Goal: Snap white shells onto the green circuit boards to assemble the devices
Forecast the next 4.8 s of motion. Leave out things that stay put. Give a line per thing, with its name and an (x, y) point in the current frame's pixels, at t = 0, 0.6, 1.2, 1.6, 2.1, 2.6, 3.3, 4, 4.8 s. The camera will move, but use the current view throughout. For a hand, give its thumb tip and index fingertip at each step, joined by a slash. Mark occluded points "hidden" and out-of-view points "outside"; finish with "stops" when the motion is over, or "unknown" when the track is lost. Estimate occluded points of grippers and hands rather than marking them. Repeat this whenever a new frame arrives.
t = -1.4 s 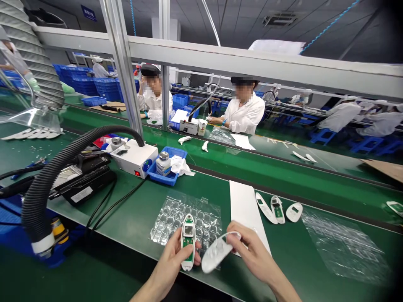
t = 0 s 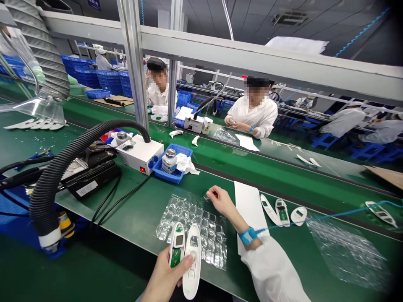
white device body with green circuit board: (178, 246) (164, 247) (182, 253) (188, 254) (193, 253) (190, 252) (127, 270) outside (43, 277)
white front shell with buttons: (192, 261) (177, 252) (201, 264) (209, 266) (213, 263) (209, 262) (153, 265) (8, 297) (55, 281)
small clear plastic display lens: hidden hidden (259, 232) (258, 232) (211, 241) (206, 241) hidden hidden hidden
left hand: (194, 252)/(190, 258) (179, 248)/(178, 257) (200, 258)/(192, 266) (207, 260)/(199, 267) (210, 260)/(204, 264) (205, 259)/(201, 262) (128, 267)/(135, 260) outside/(32, 288) (34, 261)/(64, 260)
right hand: (209, 192)/(211, 197) (214, 200)/(211, 203) (267, 230)/(265, 233) (262, 225)/(263, 232) (219, 237)/(218, 250) (215, 239)/(214, 242) (157, 255)/(153, 263) (44, 258)/(41, 283) (86, 251)/(75, 275)

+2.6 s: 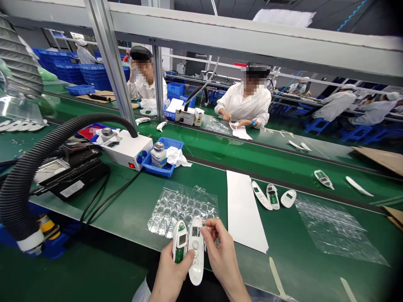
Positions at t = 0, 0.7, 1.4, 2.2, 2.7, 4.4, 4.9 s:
white device body with green circuit board: (180, 242) (67, 288) outside outside outside (249, 257) (251, 213)
white front shell with buttons: (196, 250) (114, 270) outside outside outside (254, 262) (254, 218)
left hand: (195, 247)/(191, 250) (115, 262)/(125, 255) outside/(19, 292) (17, 266)/(51, 262) (33, 280)/(70, 263) unknown
right hand: (204, 227)/(203, 231) (145, 248)/(143, 256) (27, 262)/(29, 286) (72, 251)/(63, 275) (102, 260)/(86, 274) (228, 248)/(209, 247) (238, 199)/(235, 199)

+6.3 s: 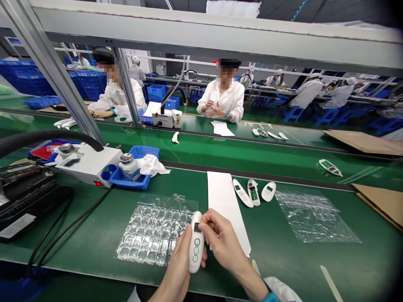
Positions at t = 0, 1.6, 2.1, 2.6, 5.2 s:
white device body with green circuit board: (195, 242) (173, 231) (108, 129) stops
white front shell with buttons: (197, 242) (174, 232) (108, 128) stops
white device body with green circuit board: (253, 192) (253, 192) (253, 192) (243, 194) (169, 233)
white front shell with buttons: (242, 193) (242, 193) (240, 191) (237, 188) (214, 216)
right hand: (201, 221)/(203, 231) (184, 231)/(184, 217) (223, 171)/(224, 166) (244, 200)/(247, 209) (215, 196)/(210, 188)

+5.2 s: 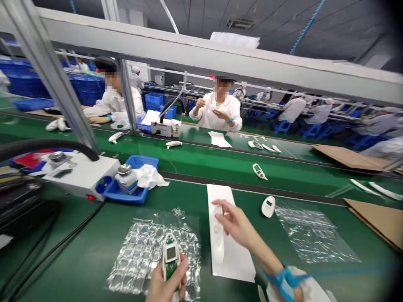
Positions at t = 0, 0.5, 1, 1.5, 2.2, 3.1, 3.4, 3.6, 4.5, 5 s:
white device body with green circuit board: (171, 258) outside (96, 247) (109, 235) (92, 246) (114, 248) (147, 269) (146, 274) (127, 283) (120, 292)
white front shell with buttons: (218, 237) outside (112, 244) (123, 240) (108, 246) (130, 264) (162, 279) (161, 279) (140, 298) (144, 294)
white device body with green circuit board: (259, 171) (259, 171) (259, 171) (259, 171) (259, 171) (259, 171) (214, 163) (203, 162) (180, 179) (180, 179)
small clear plastic display lens: hidden hidden hidden hidden hidden hidden hidden hidden (185, 236) (171, 257)
left hand: (187, 259)/(187, 262) (133, 293)/(132, 294) (121, 240)/(121, 236) (127, 236)/(123, 239) (119, 238)/(123, 235) (136, 253)/(140, 234) (149, 286)/(161, 245) (146, 294)/(160, 253) (141, 288)/(150, 261) (145, 282)/(148, 272)
right hand: (218, 213)/(213, 204) (175, 221)/(173, 226) (195, 238)/(195, 240) (193, 235)/(190, 240) (197, 257)/(192, 269) (210, 190)/(209, 189) (211, 165)/(215, 162) (204, 167)/(205, 163) (188, 231)/(188, 240) (176, 249)/(179, 263)

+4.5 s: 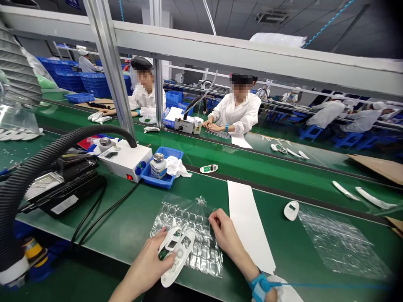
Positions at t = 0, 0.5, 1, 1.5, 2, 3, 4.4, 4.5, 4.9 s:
white device body with green circuit board: (169, 243) (166, 246) (170, 249) (161, 247) (152, 253) outside outside outside outside
white front shell with buttons: (178, 257) (182, 253) (185, 255) (178, 252) (170, 256) (126, 290) outside outside outside
white device body with green circuit board: (209, 169) (209, 169) (209, 169) (209, 167) (204, 181) stops
small clear plastic display lens: (208, 221) (202, 231) (188, 234) hidden hidden hidden hidden hidden hidden
left hand: (176, 251)/(180, 234) (180, 247)/(180, 241) (183, 249)/(182, 244) (176, 246)/(173, 245) (168, 250)/(166, 249) outside/(35, 297) outside/(39, 297) outside/(46, 301) outside
right hand: (212, 216)/(212, 224) (207, 226)/(208, 238) (194, 232)/(195, 243) (213, 170)/(214, 170) (199, 200)/(201, 207) (129, 265)/(117, 288) (72, 295)/outside outside outside

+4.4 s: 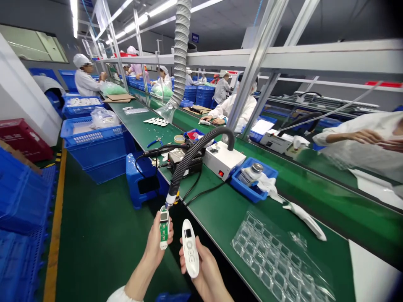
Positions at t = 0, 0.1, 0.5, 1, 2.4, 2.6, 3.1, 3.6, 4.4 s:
white device body with green circuit board: (164, 227) (166, 236) (180, 254) (204, 264) outside outside outside outside outside
white front shell with buttons: (190, 248) (196, 260) (211, 278) (213, 273) outside outside outside outside outside
left hand: (164, 212)/(171, 220) (166, 218)/(174, 225) (181, 237)/(188, 237) (214, 256)/(209, 245) outside outside outside outside outside
right hand: (196, 235)/(181, 242) (203, 246)/(187, 250) (222, 267)/(202, 265) (218, 282)/(207, 257) outside outside outside outside outside

